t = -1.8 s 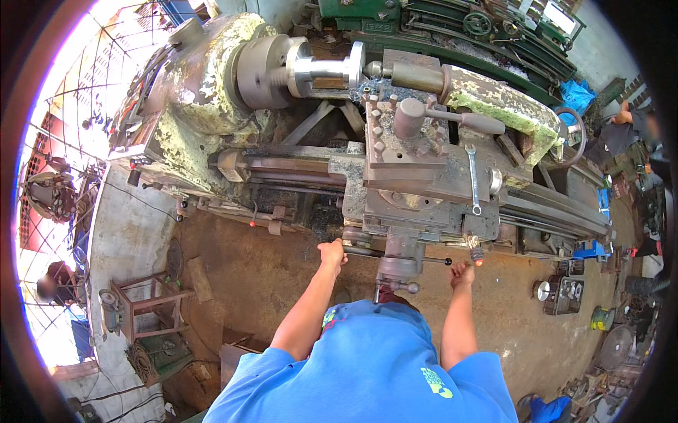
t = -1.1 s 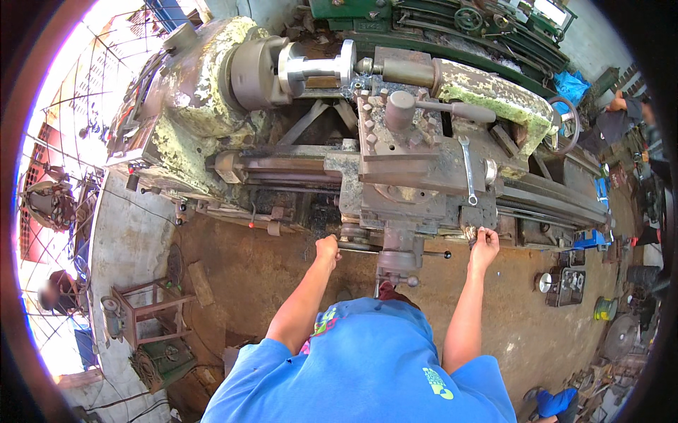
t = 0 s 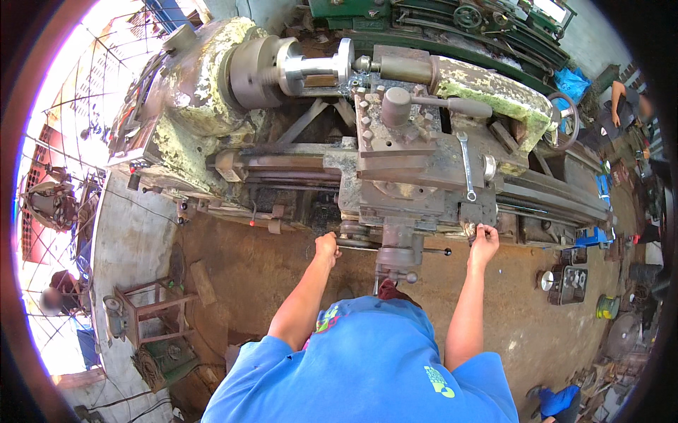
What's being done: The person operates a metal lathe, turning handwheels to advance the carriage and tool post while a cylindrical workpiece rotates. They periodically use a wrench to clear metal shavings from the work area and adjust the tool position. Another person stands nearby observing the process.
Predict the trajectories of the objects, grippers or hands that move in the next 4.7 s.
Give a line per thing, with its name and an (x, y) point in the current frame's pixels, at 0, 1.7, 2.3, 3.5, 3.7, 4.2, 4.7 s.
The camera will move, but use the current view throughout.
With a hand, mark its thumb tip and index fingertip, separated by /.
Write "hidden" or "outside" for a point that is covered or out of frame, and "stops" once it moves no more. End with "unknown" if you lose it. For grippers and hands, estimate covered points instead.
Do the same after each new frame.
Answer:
silver combination wrench: (467, 167) (467, 167) (467, 167) (425, 67) (389, 69) (406, 43) (385, 59)
left hand: (333, 234)/(336, 239) (384, 270)/(384, 271) (335, 262)/(330, 263) (346, 236)/(340, 247) (346, 236)/(337, 247) (348, 237)/(332, 249) (351, 237)/(328, 250)
right hand: (481, 225)/(479, 228) (481, 231)/(480, 235) (480, 231)/(479, 234) (467, 72)/(458, 65) (415, 60)/(412, 59) (432, 43)/(427, 41) (403, 57)/(401, 58)

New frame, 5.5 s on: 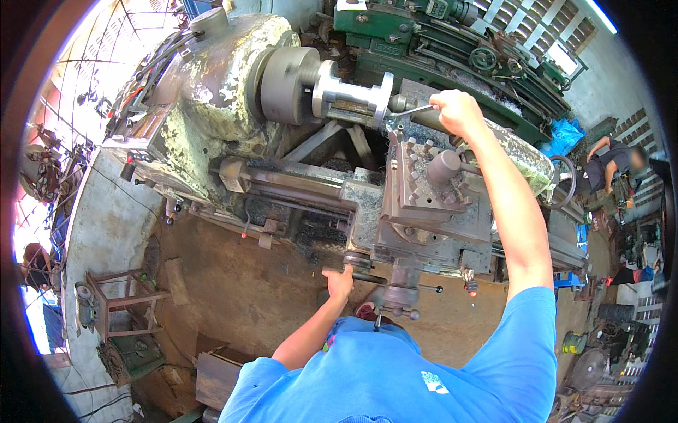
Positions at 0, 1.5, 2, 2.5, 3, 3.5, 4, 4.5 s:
silver combination wrench: (417, 110) (441, 119) (434, 105) (419, 118) (398, 129) (437, 94) (420, 124) (435, 120)
right hand: (440, 107)/(437, 105) (465, 116)/(461, 114) (458, 106)/(454, 104) (445, 111)/(443, 112) (406, 132)/(407, 130) (448, 95)/(452, 94) (431, 116)/(430, 113) (450, 107)/(449, 105)

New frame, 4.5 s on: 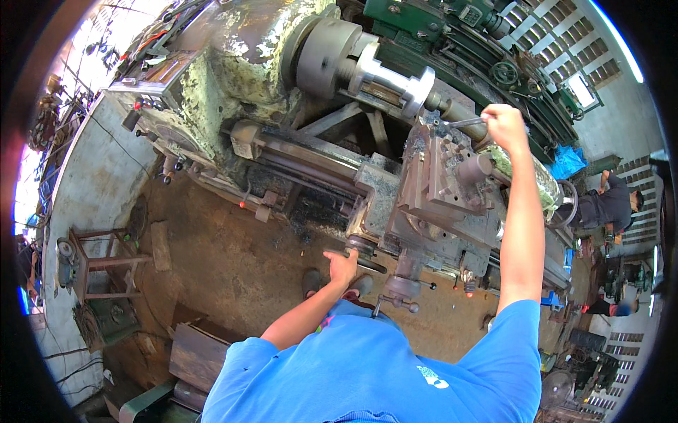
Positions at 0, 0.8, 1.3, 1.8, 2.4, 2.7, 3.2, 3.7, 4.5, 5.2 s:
silver combination wrench: (465, 123) (434, 123) (447, 117) (547, 126) (485, 220) stops
left hand: (352, 251)/(320, 254) (354, 250)/(321, 253) (356, 250)/(323, 253) (354, 248)/(326, 253) (336, 246)/(339, 256) (342, 250)/(339, 260) (324, 245)/(326, 254) (343, 255)/(341, 262) (330, 247)/(330, 253) (330, 251)/(329, 255)
right hand: (484, 114)/(483, 112) (451, 120)/(453, 120) (464, 105)/(467, 105) (574, 168)/(569, 164) (478, 236)/(471, 241) (471, 263)/(482, 265) (393, 287)/(417, 281) (388, 289)/(418, 280) (388, 287)/(418, 278) (388, 289)/(412, 278)

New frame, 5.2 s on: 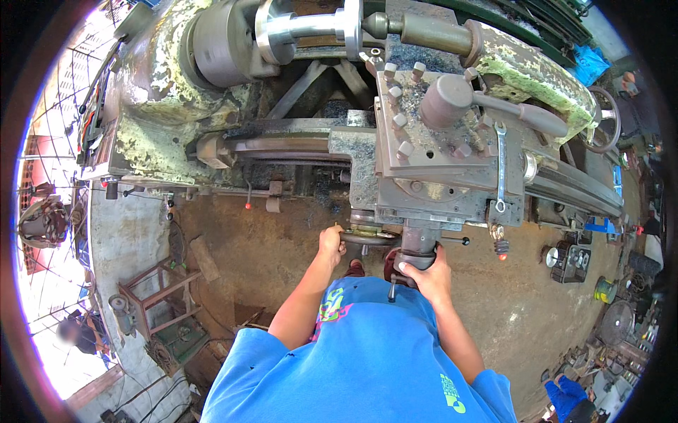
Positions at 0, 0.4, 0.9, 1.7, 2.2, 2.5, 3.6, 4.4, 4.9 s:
large carriage handwheel: (369, 238) (369, 239) (371, 237) (368, 238) (349, 239) (352, 237) hidden (362, 231) (361, 230)
lever with red knob: (501, 247) (501, 247) (501, 247) (501, 247) (501, 247) (501, 247) (494, 216) stops
left hand: (341, 229)/(340, 233) (341, 229)/(340, 233) (343, 227)/(342, 234) (342, 228)/(343, 234) (333, 224)/(318, 227) (363, 235)/(317, 228) unknown
right hand: (404, 266)/(434, 244) (419, 268)/(425, 242) (429, 262)/(425, 242) (464, 236)/(456, 241) (449, 234)/(443, 240) (491, 232)/(490, 235) (501, 206)/(503, 212) stops

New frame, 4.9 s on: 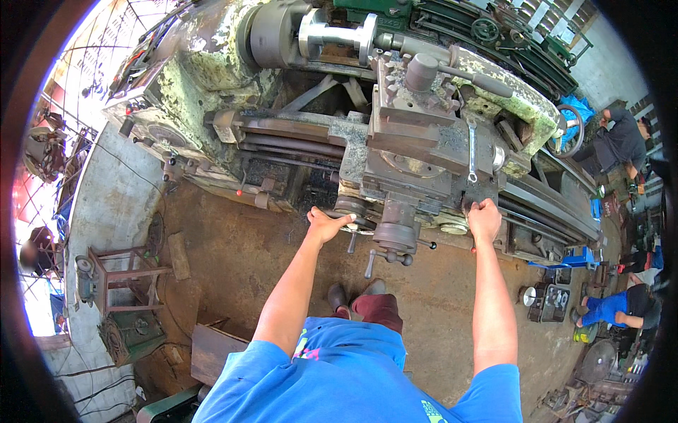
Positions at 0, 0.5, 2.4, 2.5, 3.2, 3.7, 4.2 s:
lever with red knob: (470, 207) (477, 231) stops
right hand: (476, 203)/(480, 211) (485, 192)/(490, 197) unknown

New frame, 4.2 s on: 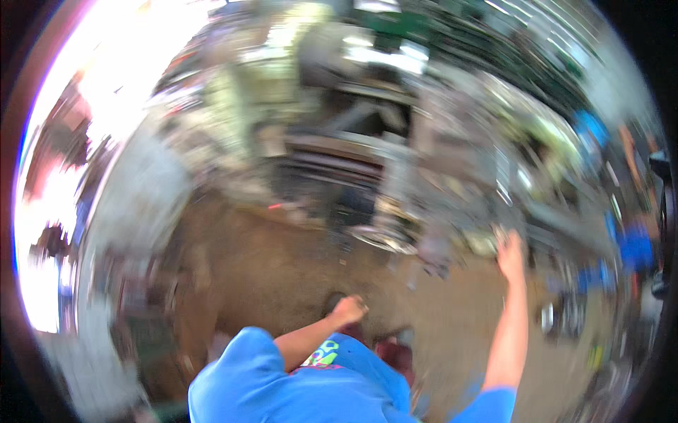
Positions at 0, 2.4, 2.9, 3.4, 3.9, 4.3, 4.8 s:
lever with red knob: (508, 253) (508, 253) (508, 253) (508, 253) (508, 253) (495, 234) (495, 225)
left hand: (367, 313)/(362, 303) (386, 372)/(379, 380) (396, 409)/(392, 416) (394, 399)/(389, 405) (389, 389)/(387, 395) (379, 355)/(372, 360) (370, 345)/(363, 344)

